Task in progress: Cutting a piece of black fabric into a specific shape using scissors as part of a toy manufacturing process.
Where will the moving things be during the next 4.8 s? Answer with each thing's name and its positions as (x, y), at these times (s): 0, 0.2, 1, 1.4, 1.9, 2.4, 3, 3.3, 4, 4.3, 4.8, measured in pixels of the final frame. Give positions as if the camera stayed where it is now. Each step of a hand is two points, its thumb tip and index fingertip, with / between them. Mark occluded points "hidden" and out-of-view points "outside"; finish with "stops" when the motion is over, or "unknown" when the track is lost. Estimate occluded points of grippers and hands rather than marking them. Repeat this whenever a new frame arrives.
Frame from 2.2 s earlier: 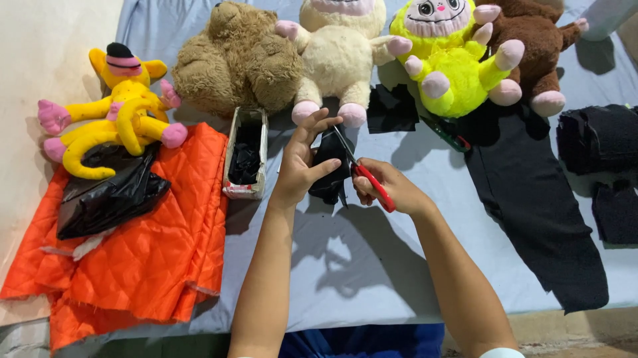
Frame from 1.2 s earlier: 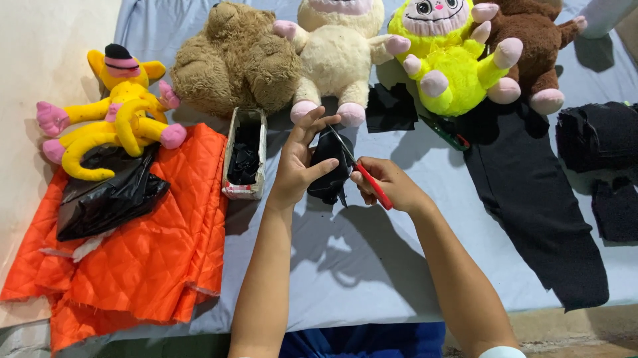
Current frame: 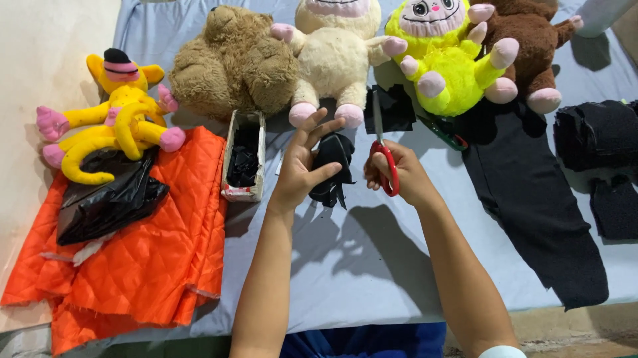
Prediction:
red-handled scissors: (381, 147) (386, 144) (438, 119) (425, 129) (399, 138) (376, 151) (393, 142) (385, 150) (391, 149) (391, 149) (380, 152)
black fabric piece with chalk marks: (332, 165) (346, 172) (376, 157) (372, 147) (345, 151) (350, 160) (352, 152) (348, 154) (349, 161) (349, 159) (345, 159)
left hand: (343, 168)/(325, 112) (361, 179)/(349, 118) (337, 143)/(333, 139) (390, 202)/(396, 214) (341, 142)/(338, 143) (364, 146)/(343, 174) (333, 148)/(341, 147) (335, 153)/(332, 128) (340, 150)/(344, 148) (339, 152)/(341, 139) (347, 155)/(339, 135)
right hand: (369, 157)/(368, 166) (360, 163)/(371, 156) (403, 142)/(416, 136) (388, 140)/(403, 138) (370, 148)/(384, 147) (355, 175)/(365, 164) (372, 159)/(376, 154) (367, 169)/(372, 164) (371, 165)/(376, 164) (372, 165)/(376, 163) (361, 173)/(368, 170)

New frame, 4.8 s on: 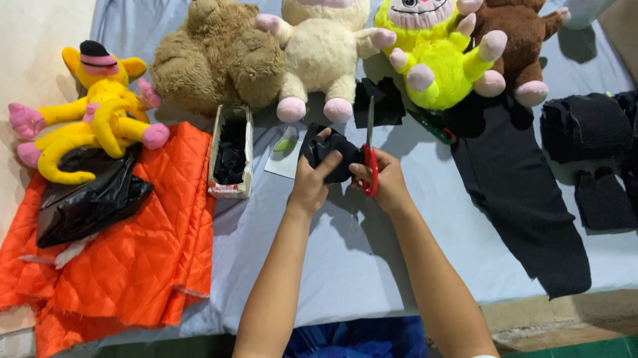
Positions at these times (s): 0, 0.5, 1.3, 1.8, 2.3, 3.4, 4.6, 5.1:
red-handled scissors: (369, 149) (346, 179) (346, 177) (338, 182) (339, 178) stops
black fabric piece with chalk marks: (333, 156) (308, 143) (305, 146) (296, 143) stops
left hand: (335, 153)/(327, 132) (314, 145)/(290, 120) (326, 151)/(279, 120) (315, 146)/(256, 121) (321, 150)/(257, 122) (319, 149)/(253, 124) (315, 149)/(250, 125) (323, 152)/(257, 125)
right hand: (349, 170)/(357, 167) (345, 183)/(336, 201) (336, 184)/(337, 196) (333, 184)/(325, 199) (332, 181)/(328, 199) (329, 178)/(332, 200) (331, 181)/(338, 202) (331, 177)/(333, 199)

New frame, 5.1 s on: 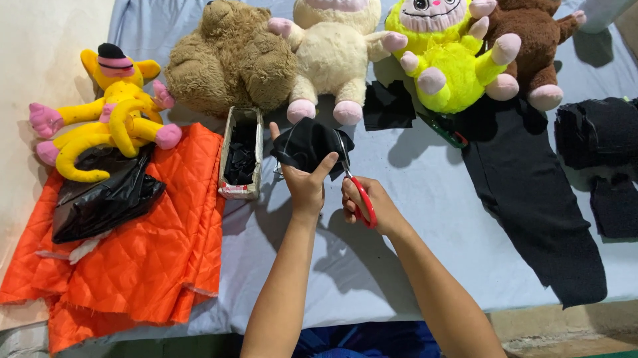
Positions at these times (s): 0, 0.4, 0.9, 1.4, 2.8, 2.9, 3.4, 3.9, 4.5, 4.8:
red-handled scissors: (351, 178) (355, 175) (356, 175) (357, 174) (362, 172) (363, 172) (362, 172) (392, 147) (394, 139) (372, 160)
black fabric piece with chalk marks: (310, 145) (315, 147) (316, 147) (314, 148) (322, 148) (322, 148) (320, 148) (309, 143) (342, 157) (345, 187)
left hand: (334, 153)/(269, 126) (341, 156)/(278, 124) (339, 156)/(277, 126) (338, 156)/(276, 126) (345, 159)/(285, 123) (344, 159)/(286, 123) (345, 159)/(284, 124) (323, 153)/(282, 120) (305, 138)/(295, 153) (357, 168)/(358, 172)
right hand: (342, 178)/(343, 200) (347, 175)/(347, 196) (348, 175)/(348, 197) (349, 174)/(349, 196) (352, 173)/(352, 195) (352, 172)/(353, 195) (352, 172)/(353, 195) (373, 148)/(368, 162) (362, 158)/(376, 151) (348, 190)/(358, 177)

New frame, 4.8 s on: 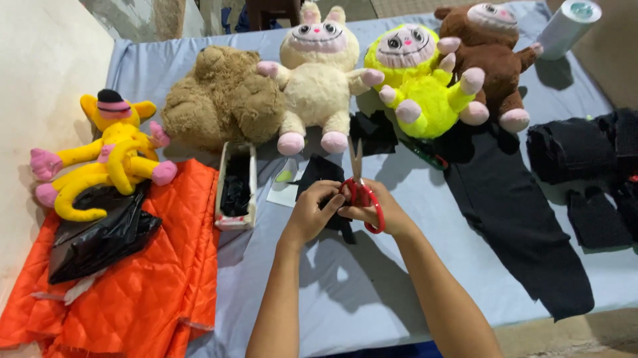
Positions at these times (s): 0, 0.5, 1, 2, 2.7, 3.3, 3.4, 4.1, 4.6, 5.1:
red-handled scissors: (358, 184) (360, 177) (368, 173) (380, 169) (355, 207) (351, 205) stops
black fabric piece with chalk marks: (334, 211) (328, 210) (331, 206) (324, 204) (325, 201) (324, 202) stops
left hand: (343, 193)/(346, 195) (335, 191)/(323, 205) (332, 194)/(331, 177) (326, 184)/(325, 169) (330, 196)/(326, 167) (333, 199)/(328, 166) (332, 198)/(326, 165) (332, 200)/(324, 164) stops
right hand: (337, 213)/(346, 201) (340, 203)/(348, 193) (345, 192)/(352, 184) (355, 184)/(363, 180) (347, 216)/(362, 230) (343, 216)/(358, 228) stops

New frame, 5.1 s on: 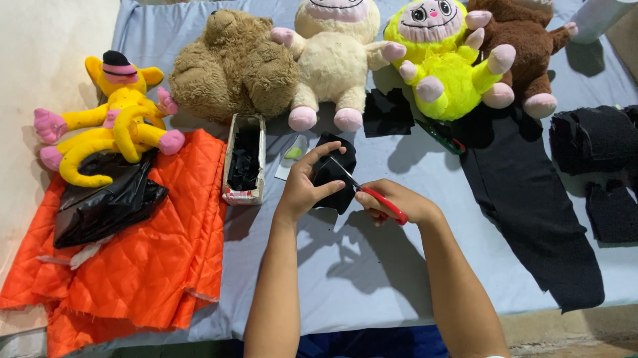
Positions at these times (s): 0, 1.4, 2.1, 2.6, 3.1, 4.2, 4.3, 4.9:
red-handled scissors: (362, 188) (360, 185) (361, 186) (362, 186) (361, 186) (395, 141) (396, 141) (376, 173)
left hand: (346, 185)/(340, 143) (344, 185)/(336, 141) (343, 186)/(335, 141) (348, 193)/(342, 145) (346, 192)/(338, 141) (351, 142)/(351, 145) (341, 132)/(341, 136) (336, 141)/(338, 144)
right hand: (354, 194)/(369, 213) (350, 194)/(370, 212) (351, 194)/(371, 212) (352, 194)/(372, 212) (350, 195)/(371, 212) (381, 143)/(385, 151) (379, 142)/(384, 152) (369, 186)/(376, 188)

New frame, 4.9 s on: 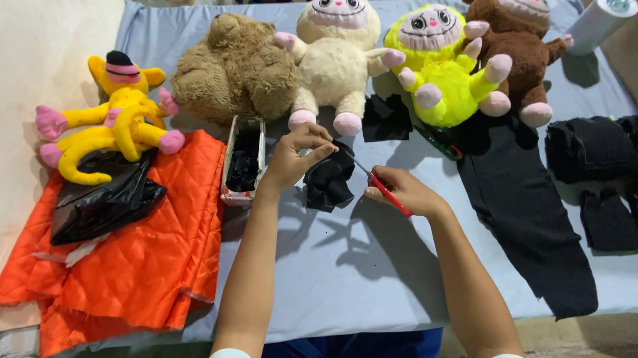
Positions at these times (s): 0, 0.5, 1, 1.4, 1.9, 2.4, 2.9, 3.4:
red-handled scissors: (373, 178) (371, 188) (373, 193) (372, 190) (363, 186) (365, 186) (365, 191) (365, 193)
small black fabric cutout: hidden (345, 165) (342, 180) (337, 178) (341, 172) (338, 156) (333, 166) (332, 167)
left hand: (334, 145)/(336, 148) (345, 159)/(348, 163) (342, 162)/(357, 156) (340, 173)/(344, 166) (339, 167)/(344, 172) (328, 153)/(331, 157) (337, 162)/(339, 160) (339, 166)/(342, 162)
right hand: (365, 191)/(373, 193) (365, 204)/(379, 205) (365, 202)/(375, 218) (366, 193)/(372, 216) (357, 186)/(369, 213) (356, 193)/(367, 207) (357, 198)/(370, 213) (358, 198)/(376, 218)

